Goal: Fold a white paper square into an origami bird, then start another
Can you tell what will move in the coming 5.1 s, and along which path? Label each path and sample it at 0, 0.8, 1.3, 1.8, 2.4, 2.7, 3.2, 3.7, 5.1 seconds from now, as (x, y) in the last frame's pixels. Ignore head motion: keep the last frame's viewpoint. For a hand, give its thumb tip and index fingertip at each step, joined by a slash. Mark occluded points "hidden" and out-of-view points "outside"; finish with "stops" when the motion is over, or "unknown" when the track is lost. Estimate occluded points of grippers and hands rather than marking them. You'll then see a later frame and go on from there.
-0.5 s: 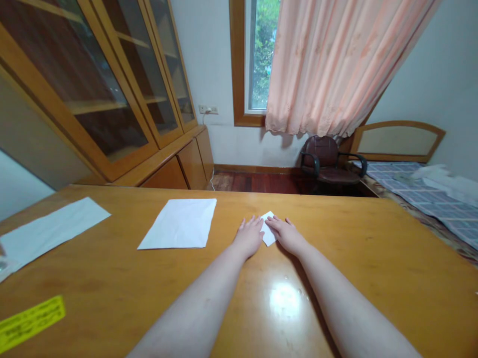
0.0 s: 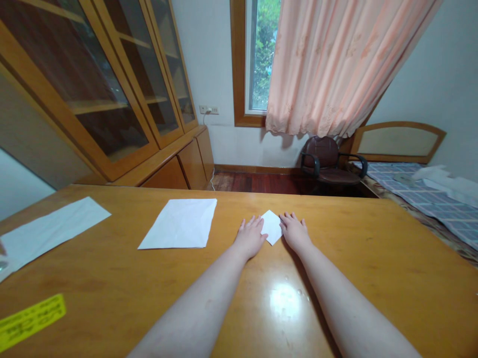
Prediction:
folded white origami paper: (271, 228) (270, 228) (272, 230) (272, 230) (266, 233) (266, 234) (277, 235) (279, 235) (277, 228)
left hand: (267, 235)/(265, 220) (268, 237)/(265, 222) (275, 246)/(270, 226) (264, 236)/(269, 228) (255, 230)/(260, 225) (257, 229)/(261, 227) (270, 234)/(267, 234) (267, 241)/(279, 227) (264, 231)/(271, 221)
right hand: (282, 223)/(280, 216) (281, 224)/(275, 224) (278, 223)/(275, 223) (276, 221)/(273, 223) (269, 237)/(267, 224) (273, 232)/(268, 224) (279, 222)/(279, 220) (282, 222)/(283, 212) (283, 221)/(290, 222)

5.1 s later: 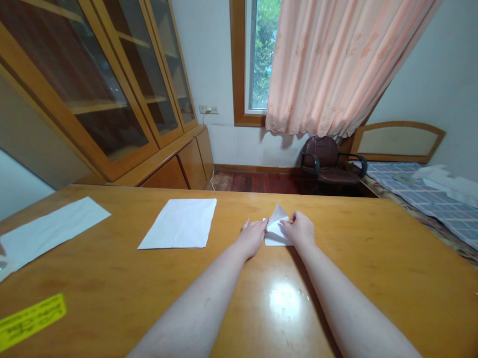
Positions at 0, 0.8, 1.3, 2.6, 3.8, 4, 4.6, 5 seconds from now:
folded white origami paper: (277, 228) (272, 226) (271, 227) (273, 223) (272, 227) (273, 226) (269, 234) (265, 232)
left hand: (264, 231)/(271, 221) (263, 231)/(267, 219) (266, 233)/(267, 218) (268, 233)/(267, 232) (267, 235)/(267, 222) (269, 236)/(267, 225) (265, 232)/(262, 232) (259, 229)/(257, 229)
right hand: (283, 220)/(290, 221) (268, 237)/(265, 229) (272, 235)/(267, 235) (269, 234)/(267, 236) (272, 231)/(271, 226) (273, 230)/(276, 228) (269, 235)/(269, 236) (268, 236)/(268, 237)

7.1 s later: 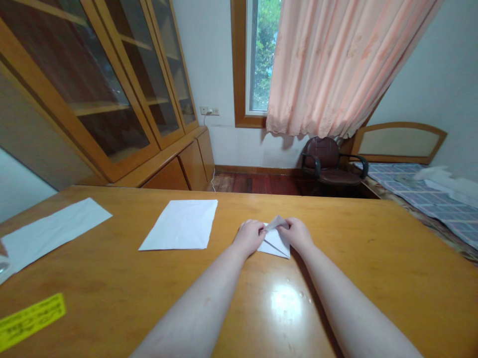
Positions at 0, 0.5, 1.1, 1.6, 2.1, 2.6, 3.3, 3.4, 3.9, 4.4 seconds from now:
right hand: (279, 226)/(282, 229) (280, 227)/(280, 229) (274, 230)/(280, 227) (276, 228)/(281, 230) (274, 229)/(275, 235) (274, 231)/(273, 235) (273, 233)/(277, 232) (273, 234)/(278, 234) (271, 234)/(276, 236) (270, 238)/(271, 227)

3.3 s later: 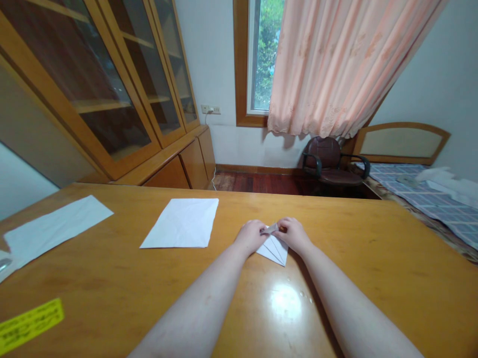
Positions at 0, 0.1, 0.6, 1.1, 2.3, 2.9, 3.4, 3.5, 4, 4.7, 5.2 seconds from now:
left hand: (269, 234)/(266, 237) (270, 235)/(265, 237) (273, 235)/(266, 236) (266, 233)/(263, 231) (264, 231)/(261, 227) (268, 232)/(264, 225) (262, 229)/(262, 211) (262, 230)/(262, 212) (263, 230)/(265, 221) (266, 233)/(267, 222) (265, 232)/(268, 231)
right hand: (274, 232)/(278, 232) (274, 233)/(279, 233) (272, 234)/(276, 236) (271, 237)/(272, 227) (270, 257)/(266, 222) (272, 231)/(273, 235) (273, 232)/(277, 233) (273, 232)/(277, 232) (273, 232)/(271, 231) (272, 233)/(266, 228) (272, 232)/(268, 232)

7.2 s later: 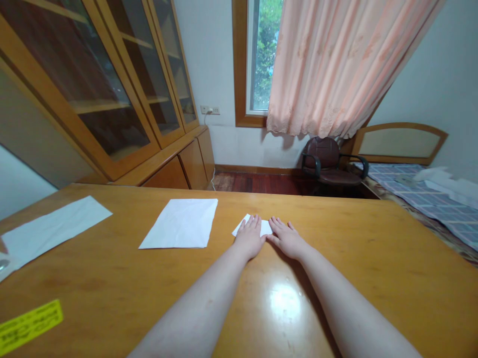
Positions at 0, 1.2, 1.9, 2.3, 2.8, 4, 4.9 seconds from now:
folded white origami paper: (261, 229) (262, 227) (261, 227) (262, 226) (262, 228) (264, 235) (266, 218)
right hand: (265, 236)/(267, 220) (271, 229)/(271, 218) (266, 236)/(266, 221) (270, 231)/(271, 217) (273, 232)/(272, 223) (272, 233)/(272, 223) (280, 222)/(279, 224)

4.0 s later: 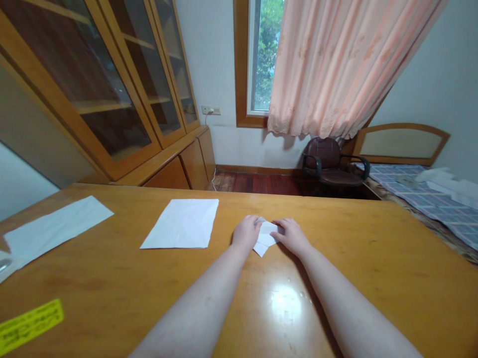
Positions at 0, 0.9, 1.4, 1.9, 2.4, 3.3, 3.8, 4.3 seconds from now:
folded white origami paper: (265, 236) (267, 219) (268, 214) (263, 222) (260, 224) (262, 227) (260, 226) (264, 227)
left hand: (259, 223)/(260, 221) (260, 219)/(256, 206) (255, 215)/(246, 205) (252, 211)/(254, 212) (248, 217)/(248, 211) (256, 222)/(257, 210) unknown
right hand: (273, 233)/(273, 223) (281, 222)/(280, 225) (284, 221)/(281, 222) (280, 231)/(270, 227) (268, 240)/(265, 225) (272, 234)/(267, 228) (272, 234)/(267, 228) (274, 231)/(270, 225)

